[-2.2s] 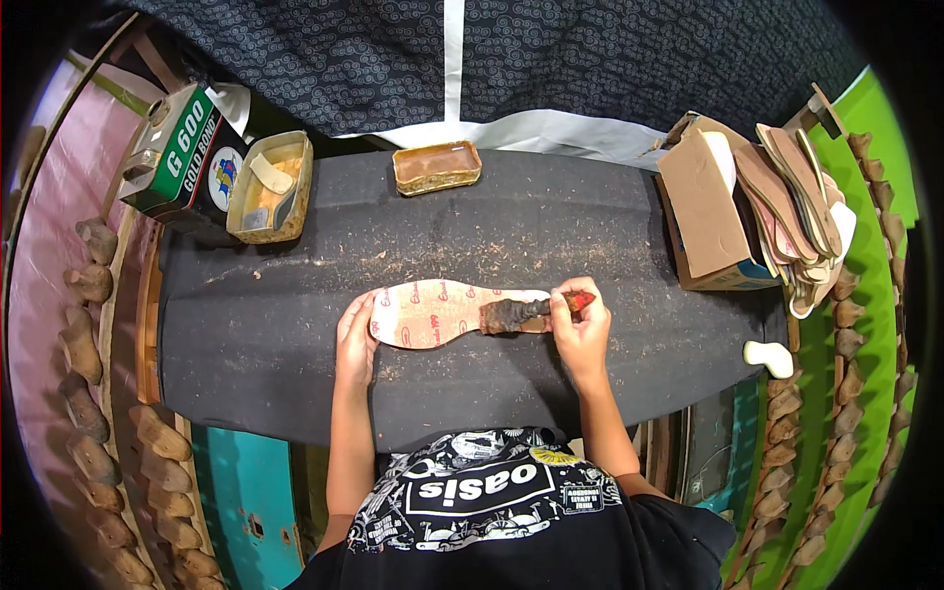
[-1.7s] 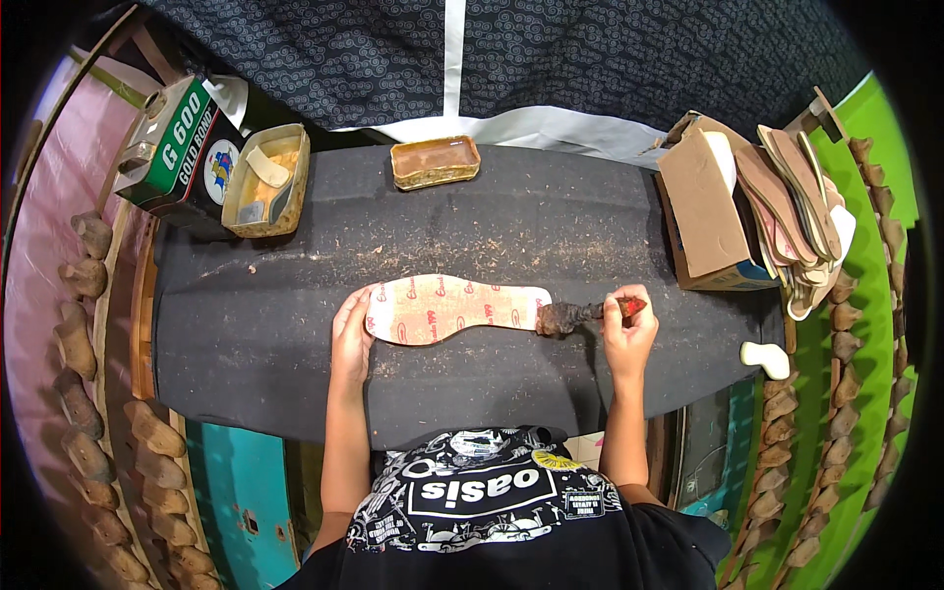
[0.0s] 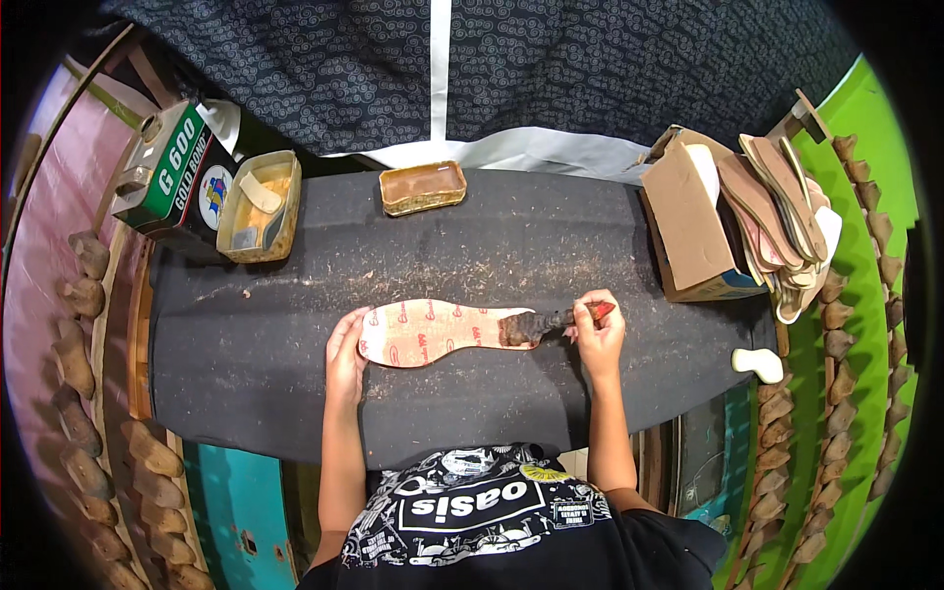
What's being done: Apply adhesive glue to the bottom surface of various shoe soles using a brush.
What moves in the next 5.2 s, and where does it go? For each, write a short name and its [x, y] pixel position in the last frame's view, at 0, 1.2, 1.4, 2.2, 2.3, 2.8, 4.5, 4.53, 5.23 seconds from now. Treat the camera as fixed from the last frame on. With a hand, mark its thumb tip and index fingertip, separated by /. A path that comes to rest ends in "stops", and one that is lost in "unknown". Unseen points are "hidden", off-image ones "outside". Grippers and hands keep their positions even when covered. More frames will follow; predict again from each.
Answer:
insole with red printed logos: [445, 330] [448, 328] [447, 330] [432, 318] [425, 313] [421, 308] [423, 324] stops
red-handled glue brush: [556, 320] [538, 303] [558, 307] [469, 144] [454, 146] [470, 135] [540, 279] [540, 279] [531, 285]
left hand: [357, 321]/[368, 310] [357, 319]/[360, 306] [358, 323]/[358, 308] [343, 318]/[345, 307] [337, 317]/[339, 306] [332, 317]/[335, 306] stops
right hand: [581, 305]/[585, 303] [566, 284]/[569, 284] [586, 289]/[589, 289] [478, 120]/[486, 120] [453, 124]/[463, 118] [478, 112]/[483, 112] [567, 253]/[565, 255] [570, 252]/[569, 254] [560, 260]/[561, 261]

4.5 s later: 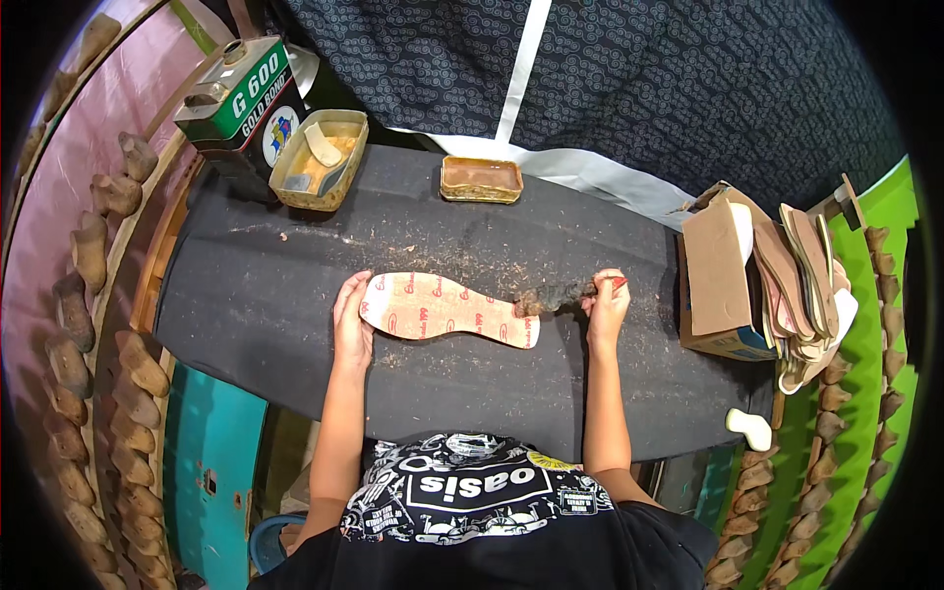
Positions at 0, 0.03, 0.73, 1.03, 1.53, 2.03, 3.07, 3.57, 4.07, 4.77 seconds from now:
red-handled glue brush: [569, 294] [570, 294] [561, 297] [586, 300] [583, 302] [586, 304] [582, 315] [582, 317] [582, 318] [572, 321]
right hand: [600, 275]/[598, 277] [603, 275]/[602, 277] [591, 281]/[592, 281] [615, 283]/[614, 284] [612, 285]/[610, 285] [615, 285]/[614, 286] [608, 294]/[608, 294] [607, 296]/[606, 296] [605, 297]/[604, 297] [591, 300]/[591, 302]

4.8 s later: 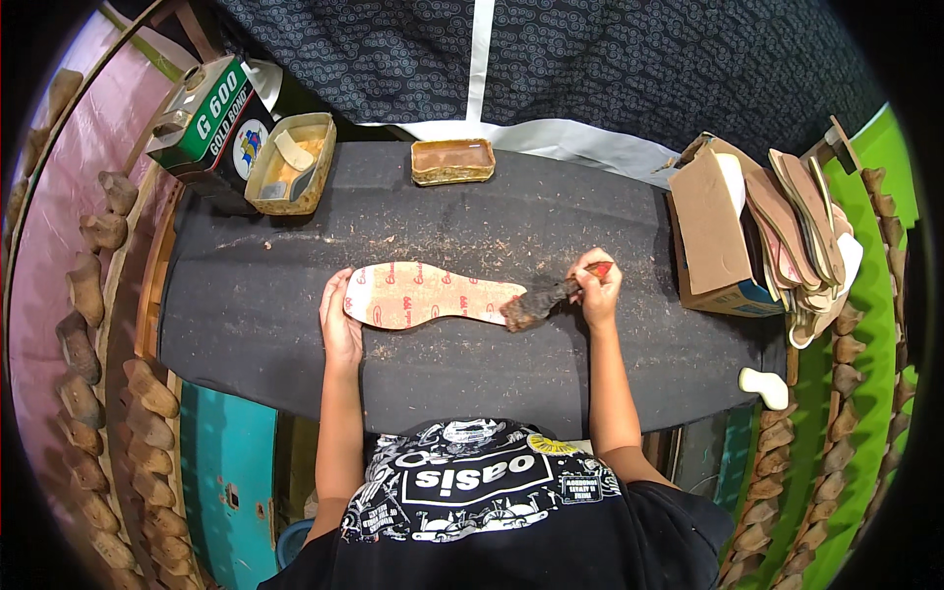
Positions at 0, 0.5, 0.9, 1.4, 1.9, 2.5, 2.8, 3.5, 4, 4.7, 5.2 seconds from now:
insole with red printed logos: [435, 295] [437, 296] [436, 292] [436, 286] [439, 282] [446, 295] [430, 363] [359, 565] outside [339, 578] [339, 578]
red-handled glue brush: [559, 292] [570, 290] [578, 265] [503, 148] [493, 158] stops
left hand: [341, 282]/[347, 270] [341, 283]/[349, 270] [339, 280]/[349, 266] [325, 284]/[367, 251] [345, 284]/[389, 255] [330, 334]/[382, 278] [324, 418]/[352, 353] outside/[317, 581] outside [309, 564]/[310, 546] [404, 470]/[403, 437]
right hand: [579, 268]/[580, 271] [593, 269]/[591, 270] [605, 249]/[604, 249] [533, 138]/[526, 144] [532, 154]/[521, 168] [485, 217]/[465, 268] [463, 271]/[443, 327] [336, 493]/[352, 512] [322, 559]/[334, 561] [342, 496]/[346, 502] [508, 449]/[499, 428]

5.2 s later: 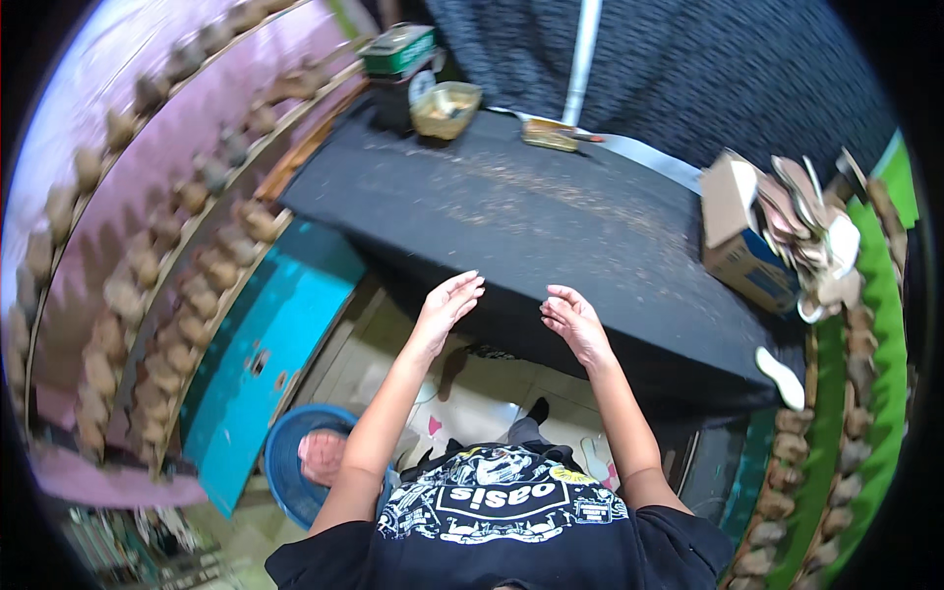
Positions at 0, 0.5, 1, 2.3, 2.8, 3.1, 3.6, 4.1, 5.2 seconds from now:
red-handled glue brush: [575, 134] [575, 134] [575, 134] [575, 134] [575, 134] [575, 134] [575, 134] [576, 137] [591, 123]
tan sole with dark marks: hidden [826, 201] [826, 201] [808, 174] [561, 171] [528, 182] [532, 192] stops
left hand: [471, 286]/[476, 275] [660, 244]/[656, 243] [765, 213]/[767, 228] [741, 127]/[766, 153] [495, 117]/[532, 119] [479, 141]/[503, 145] [506, 165]/[509, 159] [505, 168]/[508, 160] [482, 164]/[489, 171]
right hand: [554, 300]/[550, 291] [731, 279]/[726, 275] [814, 276]/[815, 271] [811, 245]/[838, 248] [605, 222]/[623, 194] [571, 219]/[565, 201] [597, 187]/[597, 188] [596, 142]/[595, 143] [603, 143]/[603, 138]

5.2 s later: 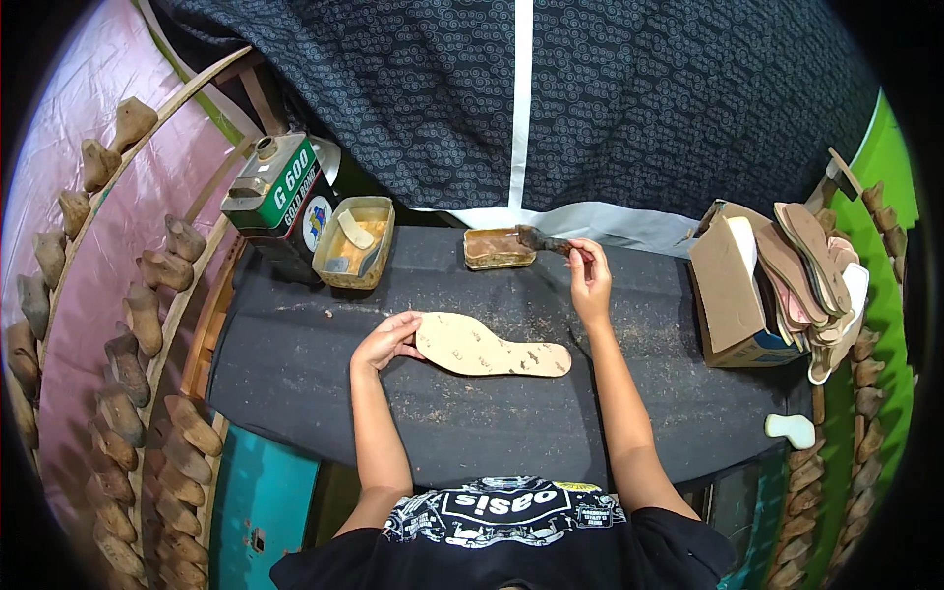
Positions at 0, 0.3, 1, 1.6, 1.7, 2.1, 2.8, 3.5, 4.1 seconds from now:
red-handled glue brush: [558, 245] [567, 250] [540, 319] [508, 343] [507, 343] [505, 345] [551, 347] [578, 346] [509, 344]
right hand: [571, 254]/[571, 245] [591, 254]/[589, 246] [587, 315]/[576, 308] [552, 339]/[540, 331] [551, 339]/[538, 332] [542, 340]/[534, 333] [577, 335]/[579, 331] [603, 332]/[603, 323] [542, 340]/[536, 334]

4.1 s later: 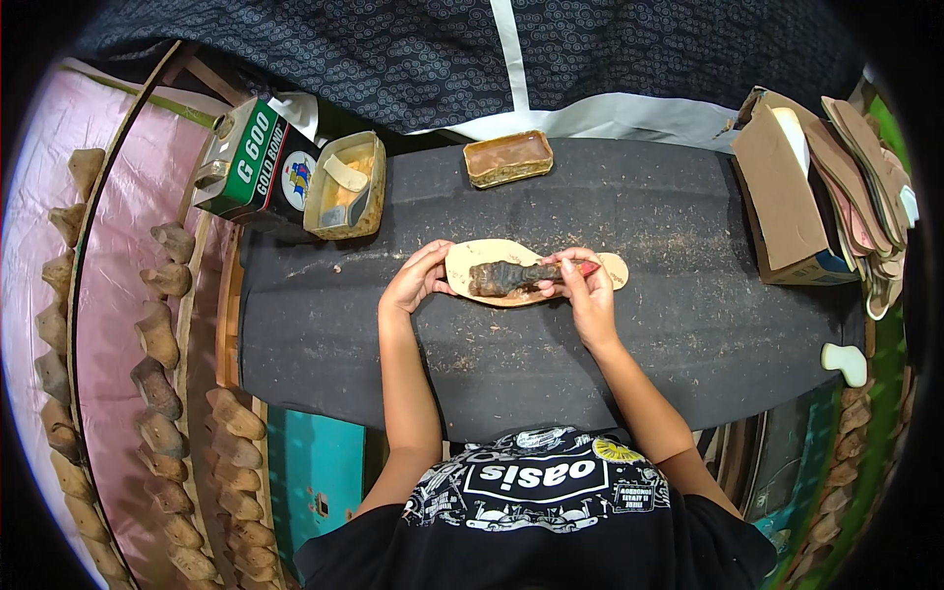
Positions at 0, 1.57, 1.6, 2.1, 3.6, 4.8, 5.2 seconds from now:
red-handled glue brush: [531, 274] [531, 262] [530, 262] [619, 255] [588, 253] [613, 269] [546, 247]
tan sole with dark marks: hidden [533, 277] [532, 277] [533, 276] [535, 282] [554, 288] [556, 287]
right hand: [570, 264]/[562, 258] [581, 251]/[567, 249] [574, 255]/[560, 251] [660, 233]/[649, 238] [629, 233]/[616, 235] [637, 247]/[641, 251] [565, 221]/[570, 225]

